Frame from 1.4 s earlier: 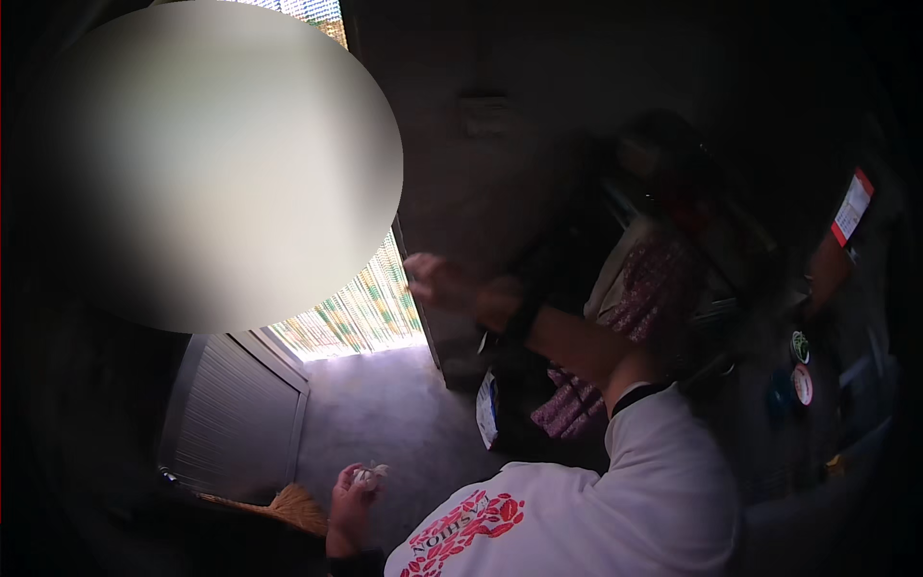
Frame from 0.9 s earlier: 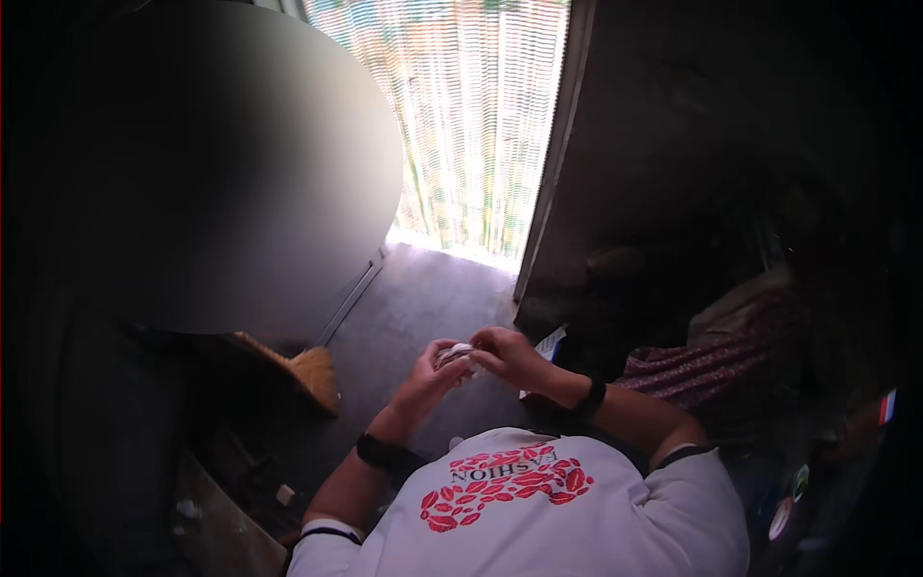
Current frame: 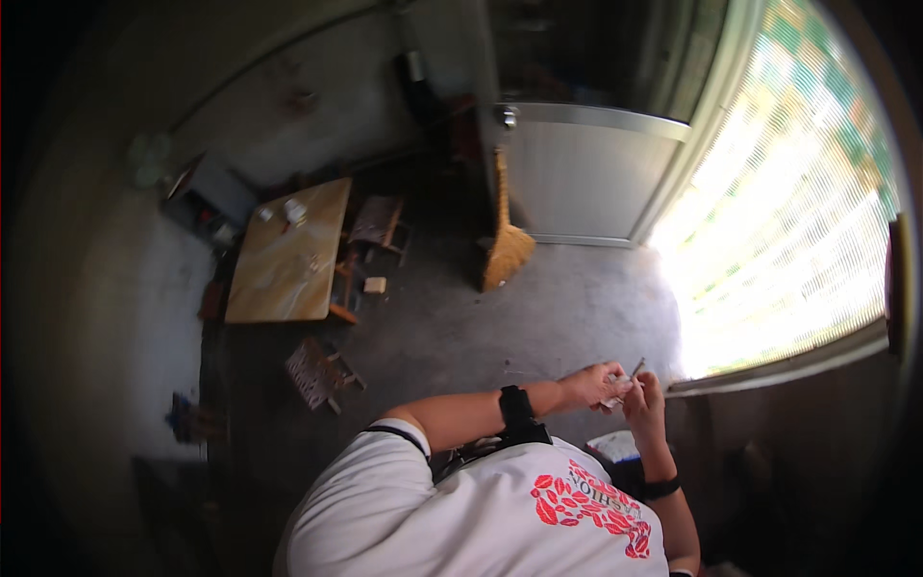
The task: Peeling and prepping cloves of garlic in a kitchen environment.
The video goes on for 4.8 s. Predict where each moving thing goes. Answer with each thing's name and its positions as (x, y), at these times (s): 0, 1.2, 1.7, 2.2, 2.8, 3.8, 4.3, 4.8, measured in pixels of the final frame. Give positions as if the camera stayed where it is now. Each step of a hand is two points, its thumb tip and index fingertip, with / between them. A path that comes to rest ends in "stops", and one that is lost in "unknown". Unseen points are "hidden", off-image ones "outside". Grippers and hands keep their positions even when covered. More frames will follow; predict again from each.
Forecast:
garlic bulb with dry stem and skin: (620, 387) (604, 365) (606, 376) (598, 373) (609, 391) (624, 366) stops
left hand: (632, 382)/(623, 388) (602, 350)/(610, 362) (614, 364)/(616, 371) (605, 385)/(605, 370) (620, 385)/(614, 381) (623, 347)/(626, 364) (624, 346)/(633, 365) (617, 354)/(623, 377)
right hand: (632, 381)/(632, 383) (632, 378)/(625, 367) (632, 389)/(630, 385) (651, 411)/(649, 397) (618, 389)/(618, 391) (643, 387)/(641, 378) (664, 375)/(659, 376) (619, 384)/(631, 368)

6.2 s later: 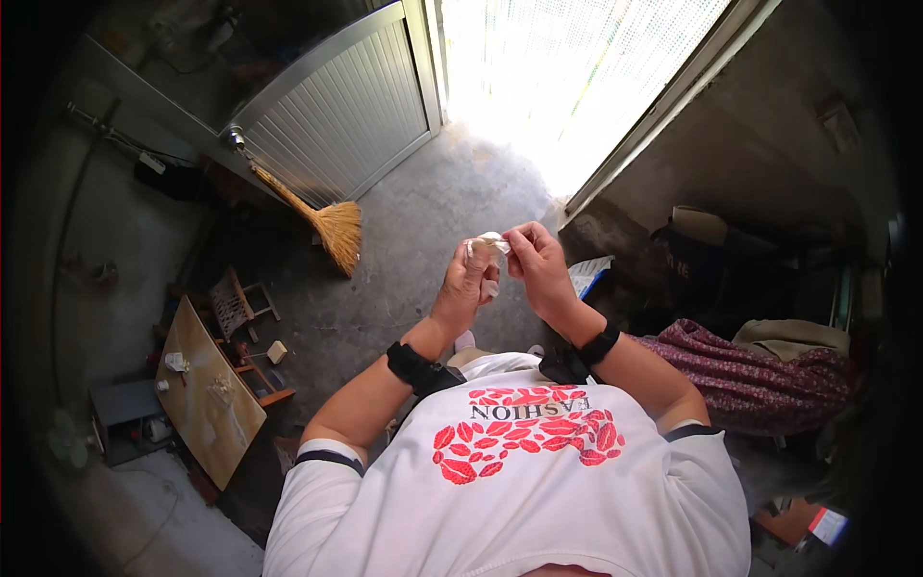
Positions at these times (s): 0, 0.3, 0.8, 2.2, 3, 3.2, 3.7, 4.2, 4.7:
garlic bulb with dry stem and skin: (487, 247) (485, 255) (488, 279) (474, 266) (479, 270) (496, 278) (436, 270) (403, 319) (323, 343)
left hand: (480, 246)/(496, 252) (488, 257)/(494, 256) (475, 256)/(491, 280) (464, 237)/(479, 259) (475, 249)/(479, 261) (488, 255)/(490, 263) (433, 261)/(431, 268) (398, 314)/(394, 318) (316, 336)/(330, 345)
right hand: (513, 231)/(508, 240) (518, 239)/(513, 229) (481, 285)/(492, 265) (514, 260)/(508, 254) (488, 271)/(491, 265) (495, 247)/(497, 260) (448, 271)/(461, 276) (409, 329)/(419, 327) (322, 342)/(332, 334)

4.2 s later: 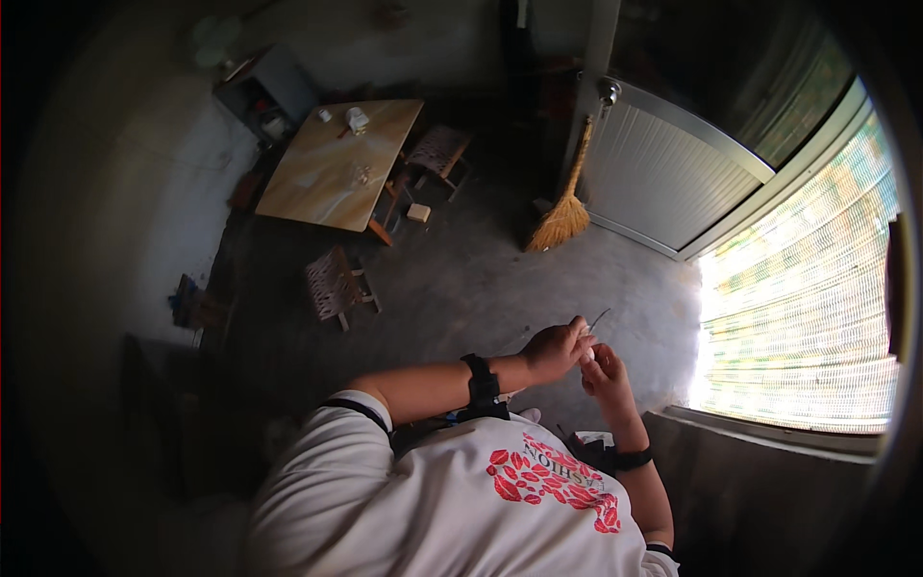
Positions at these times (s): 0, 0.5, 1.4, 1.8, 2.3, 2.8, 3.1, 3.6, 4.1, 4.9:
garlic bulb with dry stem and skin: (587, 343) (529, 281) (405, 129) (410, 81) (411, 76) (393, 63) (421, 53) (443, 47) hidden hidden
handful of garlic cloves: hidden hidden (400, 64) hidden hidden hidden (587, 80) (593, 85) (569, 38) hidden
left hand: (592, 338)/(581, 334) (534, 272)/(525, 287) (403, 118)/(407, 130) (411, 80)/(415, 88) (410, 74)/(406, 79) (396, 60)/(393, 64) (421, 50)/(418, 53) (447, 46)/(442, 49) (452, 50)/(456, 49) (428, 85)/(426, 80)
right hand: (583, 354)/(584, 359) (534, 281)/(541, 285) (439, 100)/(431, 108) (418, 63)/(412, 78) (420, 66)/(418, 77) (530, 71)/(530, 73) (596, 100)/(592, 102) (611, 104)/(608, 106) (448, 46)/(448, 51) (406, 84)/(406, 86)

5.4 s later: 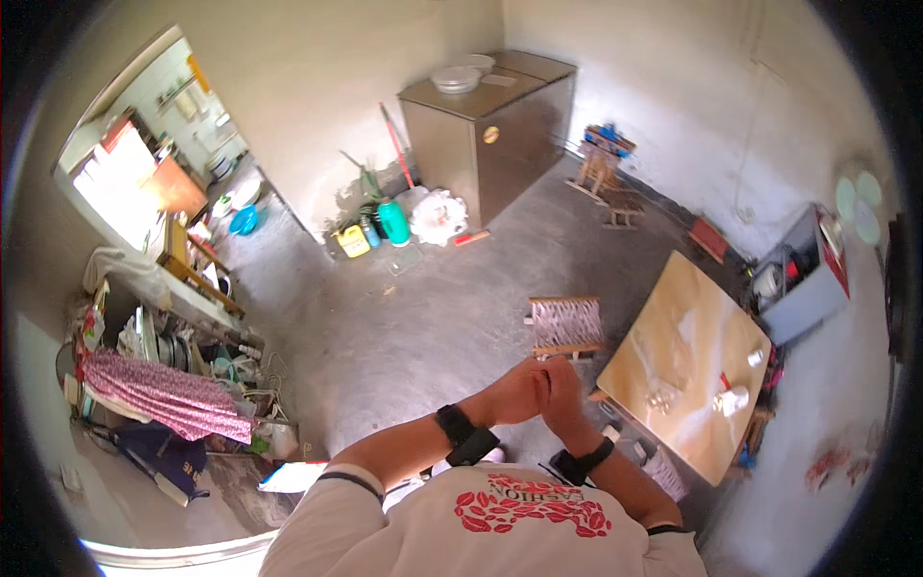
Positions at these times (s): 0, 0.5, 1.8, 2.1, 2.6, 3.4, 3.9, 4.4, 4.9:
garlic bulb with dry stem and skin: hidden hidden hidden hidden hidden (246, 166) (263, 170) (279, 174) (292, 181)
left hand: (554, 383)/(566, 387) (341, 302)/(368, 302) (214, 270)/(220, 272) (185, 267)/(191, 268) (170, 189)/(175, 189) (191, 111)/(193, 110) (200, 107)/(201, 110) (219, 110)/(223, 111) (229, 140)/(234, 142)
right hand: (538, 376)/(543, 371) (485, 272)/(490, 274) (261, 213)/(264, 217) (220, 216)/(222, 220) (223, 190)/(223, 193) (247, 163)/(246, 165) (266, 162)/(265, 163) (285, 169)/(284, 170) (295, 177)/(296, 180)

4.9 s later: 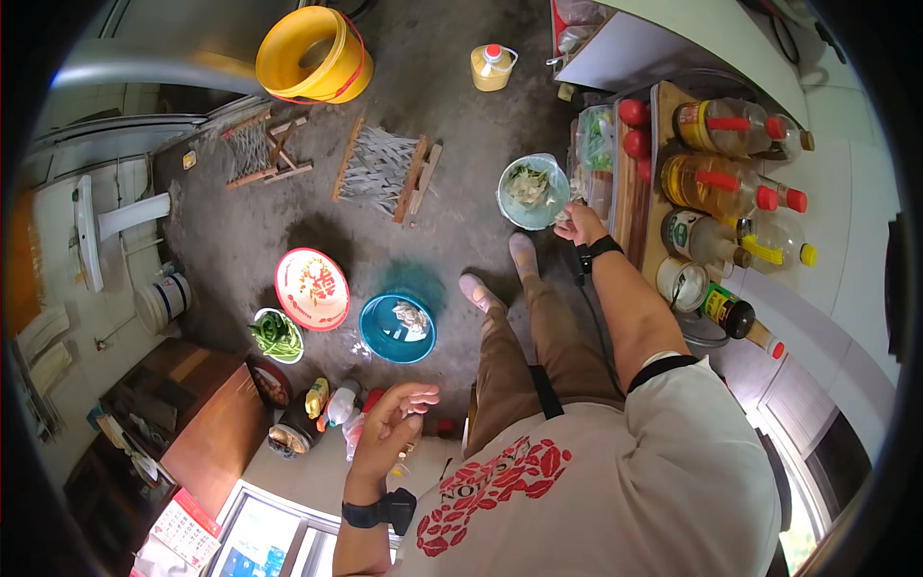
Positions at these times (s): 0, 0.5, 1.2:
left hand: (423, 423)/(431, 391) (412, 396)/(421, 386) (271, 337)/(336, 278)
right hand: (562, 204)/(561, 204) (542, 220)/(540, 225) (362, 511)/(287, 445)

